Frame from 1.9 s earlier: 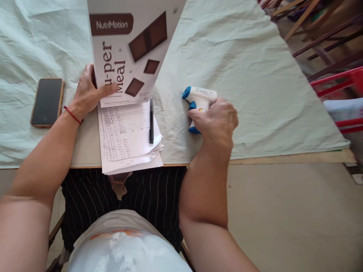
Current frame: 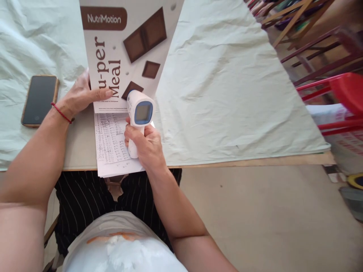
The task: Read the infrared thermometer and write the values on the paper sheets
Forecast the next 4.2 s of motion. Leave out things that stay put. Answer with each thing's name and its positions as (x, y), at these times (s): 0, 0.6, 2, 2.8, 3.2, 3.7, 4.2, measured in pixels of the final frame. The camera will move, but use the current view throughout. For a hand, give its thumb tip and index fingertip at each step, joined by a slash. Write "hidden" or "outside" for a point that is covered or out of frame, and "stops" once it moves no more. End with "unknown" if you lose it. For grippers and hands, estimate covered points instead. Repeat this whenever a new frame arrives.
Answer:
white and blue infrared thermometer: (138, 119) (139, 117) (188, 119) (188, 109) stops
black pen: (147, 122) (147, 122) (147, 122) (147, 122) (139, 127) (160, 127) (176, 117)
white NutriMotion Super Meal box: (128, 53) (127, 55) (119, 59) (119, 57) (120, 59) (120, 56) (124, 59)
left hand: (116, 97)/(115, 76) (115, 97)/(114, 79) (109, 96)/(97, 67) (112, 102)/(102, 72) (114, 102)/(101, 69) (115, 102)/(102, 68) (115, 99)/(107, 71)
right hand: (123, 125)/(128, 126) (124, 124)/(127, 127) (183, 117)/(185, 115) (168, 98)/(163, 100) (150, 121)/(145, 124) (131, 132)/(129, 130) (139, 130)/(140, 128)

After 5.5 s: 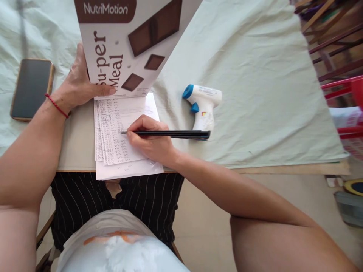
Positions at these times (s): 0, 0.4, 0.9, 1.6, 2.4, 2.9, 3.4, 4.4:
black pen: (166, 134) (161, 135) (160, 137) (159, 138) (163, 135) stops
left hand: (121, 92)/(106, 63) (122, 94)/(107, 62) (120, 93)/(106, 60) (120, 93)/(106, 59) (118, 114)/(91, 112) (112, 125)/(101, 121) (112, 125)/(108, 122) (114, 129)/(110, 118)

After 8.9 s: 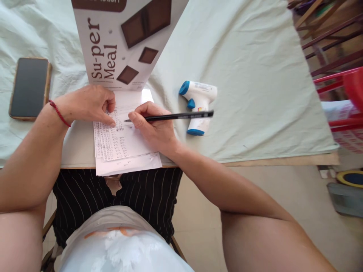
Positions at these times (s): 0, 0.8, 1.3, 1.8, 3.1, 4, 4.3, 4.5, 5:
white and blue infrared thermometer: (200, 102) (200, 102) (194, 93) (169, 87) (155, 116) (155, 118) (156, 116) (157, 114) (163, 108)
black pen: (170, 116) (132, 139) stops
white NutriMotion Super Meal box: (123, 31) (130, 21) (135, 14) hidden (129, 28) (127, 26) (127, 25) (126, 24) (125, 27)
right hand: (128, 114)/(134, 122) (181, 88)/(201, 79) (175, 105)/(199, 107) (146, 113)/(147, 114) (127, 126)/(134, 125) (126, 124)/(137, 129) (126, 125)/(136, 129) (126, 125)/(137, 128) (130, 124)/(140, 127)

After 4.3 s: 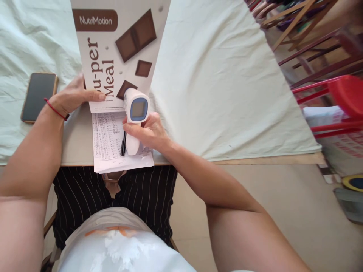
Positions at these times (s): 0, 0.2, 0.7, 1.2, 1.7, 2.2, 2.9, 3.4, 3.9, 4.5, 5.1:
white and blue infrared thermometer: (136, 116) (136, 115) (138, 114) (141, 111) (174, 86) (179, 95) (177, 101) stops
black pen: (124, 139) (124, 139) (124, 139) (124, 139) (124, 139) (124, 139) (124, 139) (126, 134) (160, 125) (145, 128) (146, 134)
white NutriMotion Super Meal box: (119, 51) (118, 50) (117, 53) (112, 38) (112, 49) (109, 57) stops
left hand: (107, 102)/(112, 79) (107, 100)/(111, 80) (108, 97)/(112, 75) (108, 90)/(100, 59) (103, 89)/(92, 58) unknown
right hand: (120, 127)/(129, 130) (121, 126)/(130, 129) (123, 126)/(132, 128) (126, 123)/(131, 124) (161, 90)/(163, 101) (176, 98)/(181, 109) (145, 108)/(139, 109) (141, 124)/(133, 127) (146, 117)/(146, 119) (126, 124)/(120, 124) (122, 137)/(121, 137)

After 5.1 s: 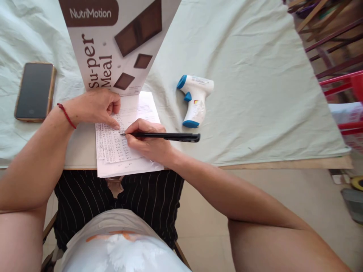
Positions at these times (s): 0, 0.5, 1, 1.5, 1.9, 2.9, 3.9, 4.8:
right hand: (127, 137)/(126, 137) (129, 137)/(127, 138) (129, 136)/(129, 138) (131, 135)/(131, 137) (130, 136)/(130, 138) (131, 135)/(131, 137) stops

